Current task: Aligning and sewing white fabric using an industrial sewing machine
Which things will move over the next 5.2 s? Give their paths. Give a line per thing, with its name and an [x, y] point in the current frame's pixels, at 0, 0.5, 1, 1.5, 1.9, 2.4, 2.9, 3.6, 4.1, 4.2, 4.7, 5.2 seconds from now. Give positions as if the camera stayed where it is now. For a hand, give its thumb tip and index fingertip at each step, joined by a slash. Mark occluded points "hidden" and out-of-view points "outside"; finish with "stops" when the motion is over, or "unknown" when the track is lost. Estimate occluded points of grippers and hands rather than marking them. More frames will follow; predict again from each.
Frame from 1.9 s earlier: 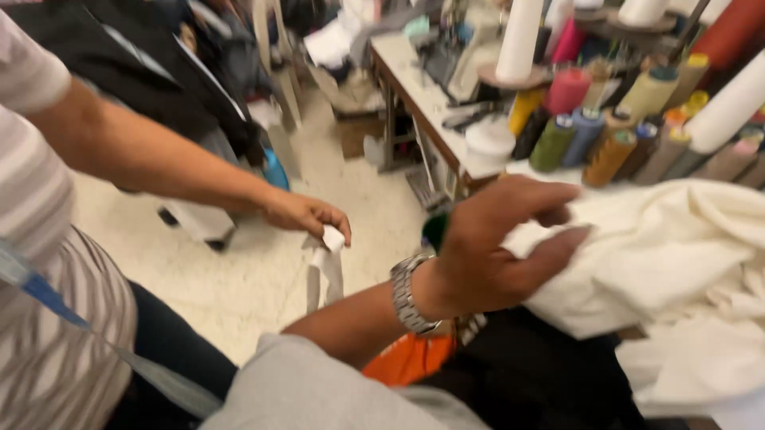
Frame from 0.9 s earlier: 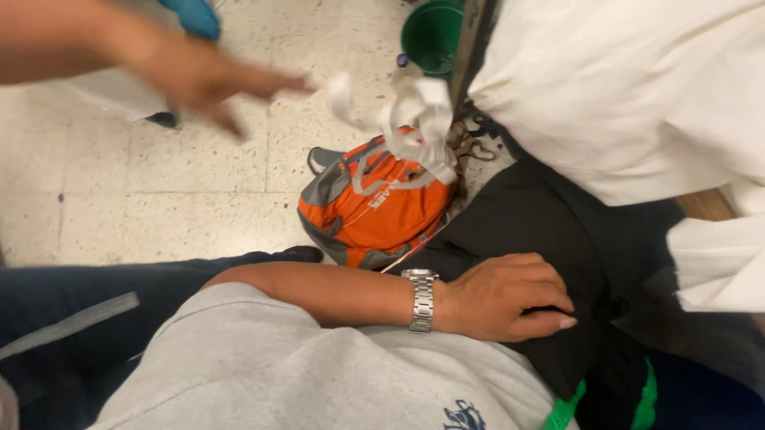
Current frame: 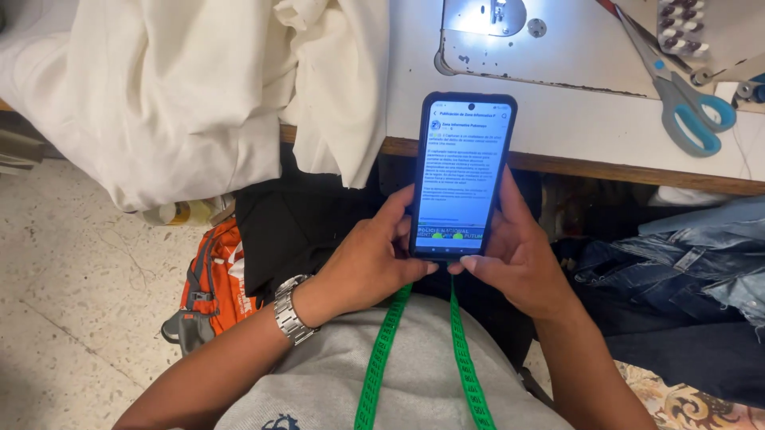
black smartphone: [461, 177] [469, 198] [459, 168] [476, 203] [478, 221] [479, 223] [481, 162] outside outside outside outside outside
left hand: [432, 272]/[426, 181] [437, 278]/[439, 201] [440, 266]/[434, 181] [446, 289]/[449, 209] [447, 305]/[452, 226] [448, 305]/[453, 227] [460, 263]/[463, 172] outside outside outside outside outside
right hand: [461, 257]/[497, 156] [509, 202]/[528, 139] [463, 252]/[499, 166] [528, 204]/[559, 140] [538, 187]/[549, 147] [562, 184]/[549, 152] [543, 179]/[549, 121] outside outside outside outside outside

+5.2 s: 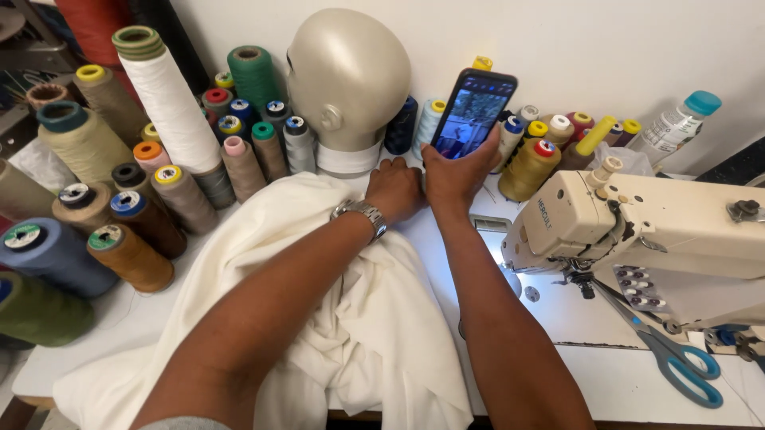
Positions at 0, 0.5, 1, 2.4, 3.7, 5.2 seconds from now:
black smartphone: [471, 117] [448, 116] [439, 114] [437, 149] stops
white fabric garment: [311, 317] [311, 317] [311, 317] [311, 317] outside outside
small gray block: hidden hidden [405, 160] [436, 190] stops
left hand: [428, 193]/[415, 181] [416, 193]/[410, 183] [415, 191]/[407, 181] [410, 186]/[416, 168] outside outside
right hand: [423, 147]/[498, 124] [410, 146]/[472, 122] [406, 149]/[463, 120] [373, 299]/[390, 251] outside outside

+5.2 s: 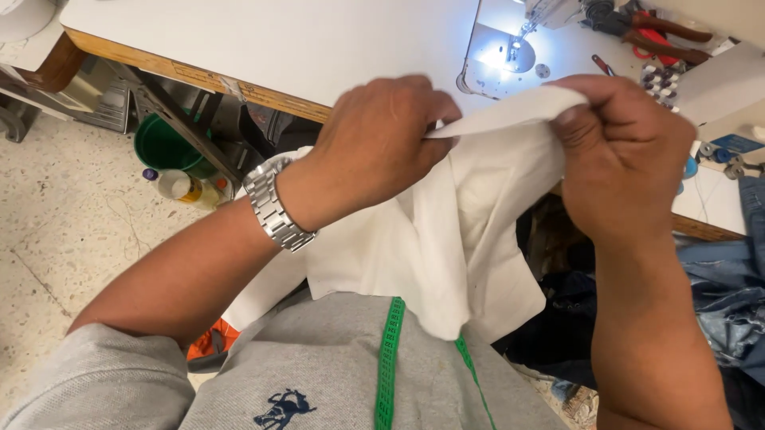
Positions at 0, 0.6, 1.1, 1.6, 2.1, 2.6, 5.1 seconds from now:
white fabric garment: [430, 227] [408, 184] [401, 215] [447, 261] [408, 251] [378, 233] [273, 43]
left hand: [444, 138]/[442, 137] [365, 39]/[375, 73] [366, 105]/[331, 142] [363, 276]/[383, 240] [405, 258]/[413, 213] [426, 260]/[407, 258] outside
right hand: [559, 97]/[558, 84] [605, 84]/[595, 100] [614, 159]/[592, 163] [700, 187]/[661, 182] [476, 206]/[472, 213] [514, 197]/[505, 206] [704, 157]/[702, 167]

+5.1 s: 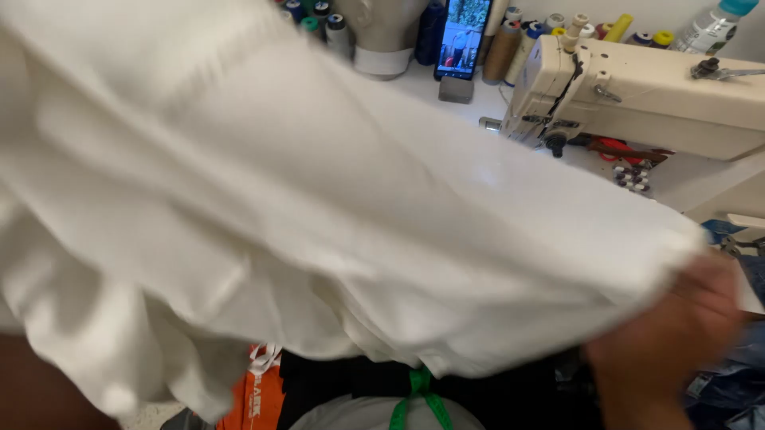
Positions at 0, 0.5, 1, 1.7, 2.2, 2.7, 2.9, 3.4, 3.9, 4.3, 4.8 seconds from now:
white fabric garment: [299, 209] [336, 166] [323, 145] [313, 159] [327, 142] [317, 129] [335, 108] [362, 114] [322, 138] [321, 169] [328, 166]
left hand: [109, 170]/[33, 125] [324, 99]/[337, 76] [411, 177]/[414, 166] [395, 199]/[392, 196] [378, 205]/[361, 200] [410, 171]/[424, 147] [407, 169]/[426, 144] [411, 165]/[428, 161] [422, 169]/[416, 170] [394, 211]/[386, 210] [430, 210]/[414, 184]
right hand: [685, 261]/[686, 270] [454, 199]/[455, 192] [444, 210]/[445, 195] [457, 219]/[450, 212] [432, 243]/[423, 207] [413, 199]/[418, 182] [414, 168]/[418, 169] [422, 166]/[420, 170] [424, 185]/[423, 187] [428, 194]/[423, 184] [435, 188]/[430, 184]

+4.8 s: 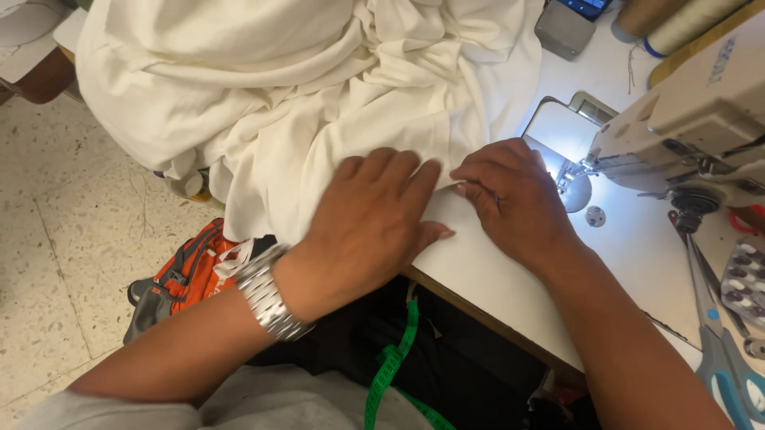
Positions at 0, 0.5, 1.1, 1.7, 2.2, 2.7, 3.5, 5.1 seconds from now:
white fabric garment: [305, 96] [311, 88] [301, 75] [319, 34] [333, 37] [338, 37] [343, 36] [341, 43]
left hand: [435, 218]/[425, 172] [400, 153]/[426, 124] [404, 188]/[421, 180] [401, 186]/[420, 176] [408, 184]/[421, 174] [412, 185]/[418, 174] [412, 190]/[418, 180] [413, 195]/[395, 203]
right hand: [460, 183]/[454, 175] [483, 161]/[474, 144] [455, 181]/[449, 172] [444, 175]/[446, 162] [440, 168]/[442, 163] [436, 176]/[442, 170] [438, 173]/[444, 170] [434, 180]/[443, 177]

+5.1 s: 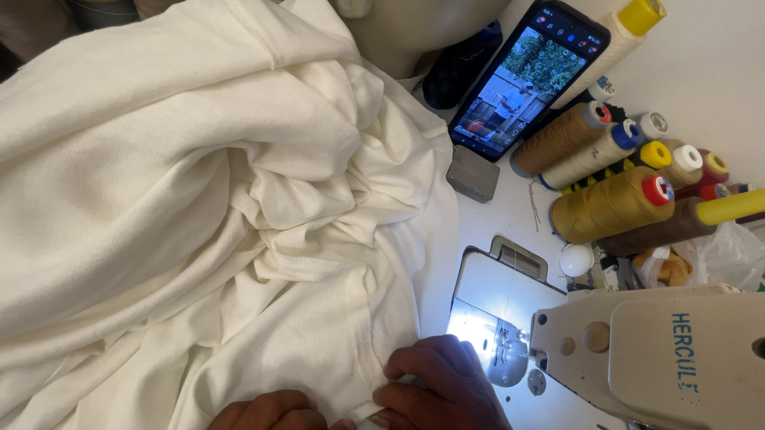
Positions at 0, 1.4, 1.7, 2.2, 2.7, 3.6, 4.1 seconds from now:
white fabric garment: [227, 221] [229, 220] [229, 220] [229, 221] [211, 233] [174, 385] [171, 393]
left hand: [345, 412]/outside [344, 418]/[325, 423] [341, 423]/[345, 415] [340, 420]/[349, 417] [337, 429]/[349, 416] outside outside
right hand: [371, 404]/[382, 398] [375, 402]/[384, 398] [374, 404]/[383, 397] [371, 407]/[382, 396] [379, 404]/[383, 395] [389, 412]/[389, 400] [394, 414]/[394, 405]

